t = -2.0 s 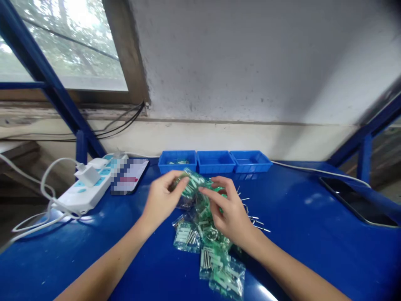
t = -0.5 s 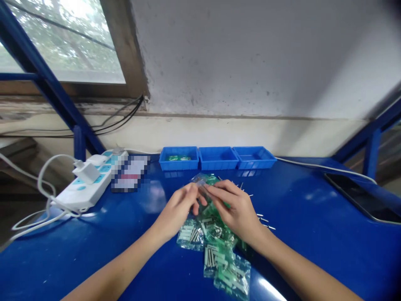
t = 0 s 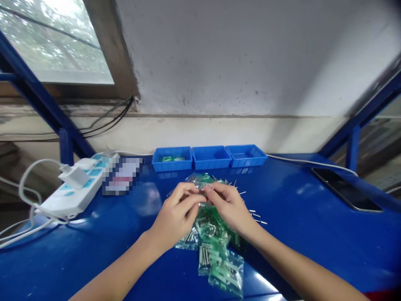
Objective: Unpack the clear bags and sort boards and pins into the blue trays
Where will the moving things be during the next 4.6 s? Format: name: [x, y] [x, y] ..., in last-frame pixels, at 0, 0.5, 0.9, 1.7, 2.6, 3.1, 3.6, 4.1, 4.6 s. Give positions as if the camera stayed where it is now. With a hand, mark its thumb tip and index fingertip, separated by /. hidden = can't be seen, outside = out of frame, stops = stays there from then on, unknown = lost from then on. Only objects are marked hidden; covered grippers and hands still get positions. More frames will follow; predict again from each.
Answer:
small clear bag of pins: [202, 192] [191, 176] [164, 105] [219, 154] hidden hidden hidden hidden hidden
small clear bag of pins: hidden [182, 195] [182, 195] [207, 185] [212, 174] [212, 153] [211, 156] hidden hidden
small clear bag of pins: hidden hidden hidden hidden hidden [183, 197] [203, 180] [198, 185] [310, 106]
left hand: [197, 202]/[206, 200] [184, 174]/[184, 179] [170, 122]/[171, 114] [197, 187]/[201, 187] [196, 188]/[203, 180] [181, 193]/[181, 189] [194, 191]/[201, 194] [190, 183]/[193, 183] [191, 185]/[189, 177]
right hand: [207, 188]/[203, 198] [208, 199]/[196, 192] [212, 192]/[204, 188] [215, 178]/[212, 189] [219, 171]/[221, 181] [224, 153]/[225, 151] [210, 178]/[209, 183] [207, 183]/[204, 189] [296, 121]/[293, 120]

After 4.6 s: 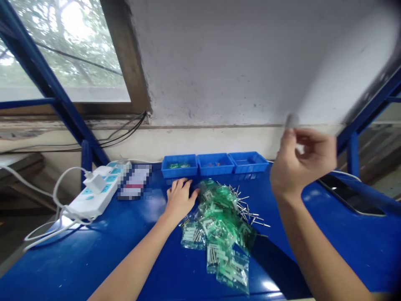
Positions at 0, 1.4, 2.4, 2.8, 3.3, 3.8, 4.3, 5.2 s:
clear bag of green parts: [206, 186] hidden [199, 179] [209, 183] [203, 182] [249, 137] [178, 166] hidden
small clear bag of pins: [291, 124] [215, 163] hidden hidden hidden hidden hidden hidden
small clear bag of pins: hidden [204, 188] [213, 164] hidden hidden hidden hidden hidden
clear bag of green parts: hidden hidden hidden hidden hidden [208, 186] [197, 186] [197, 194]
left hand: [197, 189]/[194, 182] [199, 189]/[201, 189] [191, 187]/[192, 189] [203, 195]/[207, 196] [194, 186]/[200, 181] [205, 207]/[200, 206] [192, 190]/[192, 189] [198, 186]/[199, 195]
right hand: [284, 133]/[283, 133] [214, 186]/[208, 190] [221, 171]/[222, 181] [216, 184]/[215, 192] [212, 186]/[207, 186] [250, 142]/[249, 144] [201, 170]/[201, 179] [205, 198]/[200, 199]

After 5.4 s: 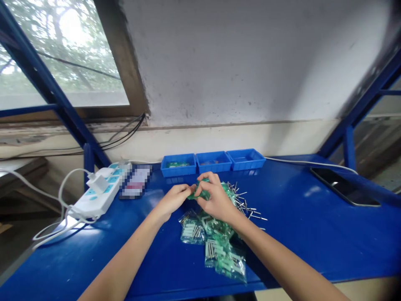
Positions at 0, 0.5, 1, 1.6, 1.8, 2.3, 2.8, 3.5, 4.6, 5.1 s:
clear bag of green parts: [195, 192] [197, 176] [193, 180] [214, 110] [173, 164] hidden hidden hidden hidden hidden
small clear bag of pins: hidden hidden hidden [187, 192] [186, 192] [201, 182] [196, 180] [231, 141] [211, 162] hidden
clear bag of green parts: hidden hidden hidden hidden hidden hidden hidden [203, 183] [199, 178] [236, 137]
left hand: [195, 186]/[192, 195] [193, 186]/[199, 181] [191, 181]/[192, 181] [188, 194]/[184, 186] [182, 191]/[182, 191] [199, 193]/[203, 191] [191, 182]/[194, 182] [203, 197]/[200, 195] [194, 182]/[196, 180] [201, 195]/[197, 192]
right hand: [198, 197]/[197, 198] [203, 176]/[203, 186] [204, 185]/[197, 184] [211, 133]/[211, 133] [185, 177]/[187, 172] [205, 178]/[203, 171] [197, 186]/[194, 192] [235, 151]/[235, 148] [205, 184]/[203, 186] [240, 139]/[240, 140]

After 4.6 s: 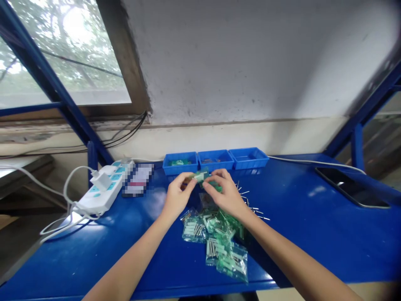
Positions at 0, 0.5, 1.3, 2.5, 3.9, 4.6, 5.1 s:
clear bag of green parts: [200, 177] [239, 136] [180, 162] hidden hidden hidden hidden
small clear bag of pins: hidden hidden [203, 198] [204, 184] [212, 161] hidden hidden
small clear bag of pins: hidden hidden hidden hidden [204, 181] [206, 181] [241, 137]
left hand: [196, 181]/[197, 179] [202, 194]/[199, 190] [198, 197]/[198, 196] [197, 187]/[205, 184] [196, 178]/[201, 183] [204, 193]/[212, 190] [200, 190]/[201, 189]
right hand: [206, 183]/[204, 185] [243, 137]/[243, 139] [207, 183]/[204, 183] [207, 179]/[208, 189] [213, 185]/[208, 185] [211, 176]/[215, 185] [246, 147]/[242, 142]

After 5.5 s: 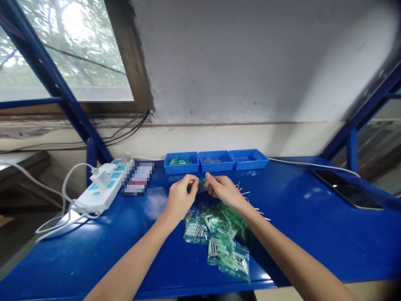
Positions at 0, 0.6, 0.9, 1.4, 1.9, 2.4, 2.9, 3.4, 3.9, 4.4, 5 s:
clear bag of green parts: [202, 182] [204, 181] [205, 181] [246, 109] [181, 161] hidden hidden hidden hidden hidden hidden
small clear bag of pins: hidden hidden hidden [202, 188] [198, 192] [201, 187] [210, 183] [205, 181] [279, 118] [214, 160] hidden
small clear bag of pins: hidden hidden hidden hidden hidden hidden hidden hidden [213, 187] [210, 187] [203, 181]
left hand: [196, 183]/[198, 182] [196, 176]/[200, 183] [198, 183]/[204, 180] [201, 193]/[201, 182] [193, 190]/[194, 189] [194, 187]/[199, 187] [200, 182]/[205, 184] [200, 184]/[204, 182] [196, 191]/[202, 192] [199, 190]/[202, 189] [197, 180]/[198, 181]
right hand: [207, 174]/[206, 188] [216, 186]/[204, 177] [210, 175]/[206, 185] [245, 121]/[244, 119] [199, 174]/[200, 167] [205, 182]/[204, 186] [213, 178]/[209, 177] [206, 181]/[204, 186] [272, 128]/[270, 123] [212, 188]/[209, 182] [208, 187]/[202, 188]

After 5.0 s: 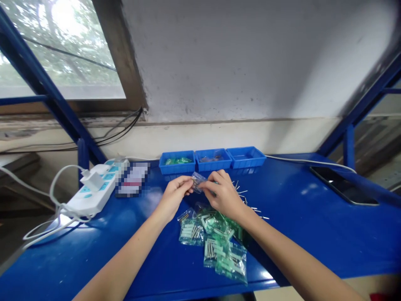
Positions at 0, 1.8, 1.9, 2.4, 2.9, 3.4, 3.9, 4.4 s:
small clear bag of pins: [198, 181] [196, 155] hidden hidden hidden hidden hidden hidden
small clear bag of pins: hidden [195, 200] [192, 198] [195, 192] [201, 189] [202, 187] [210, 179] [241, 135]
left hand: [193, 180]/[194, 181] [191, 196]/[191, 192] [194, 200]/[192, 192] [191, 194]/[195, 188] [193, 194]/[197, 200] [196, 181]/[199, 188] [198, 193]/[201, 189] [186, 200]/[189, 194]
right hand: [204, 187]/[198, 188] [214, 252]/[211, 242] [198, 194]/[199, 194] [203, 194]/[199, 191] [205, 189]/[204, 181] [212, 191]/[201, 189] [217, 177]/[217, 177] [243, 139]/[242, 135]

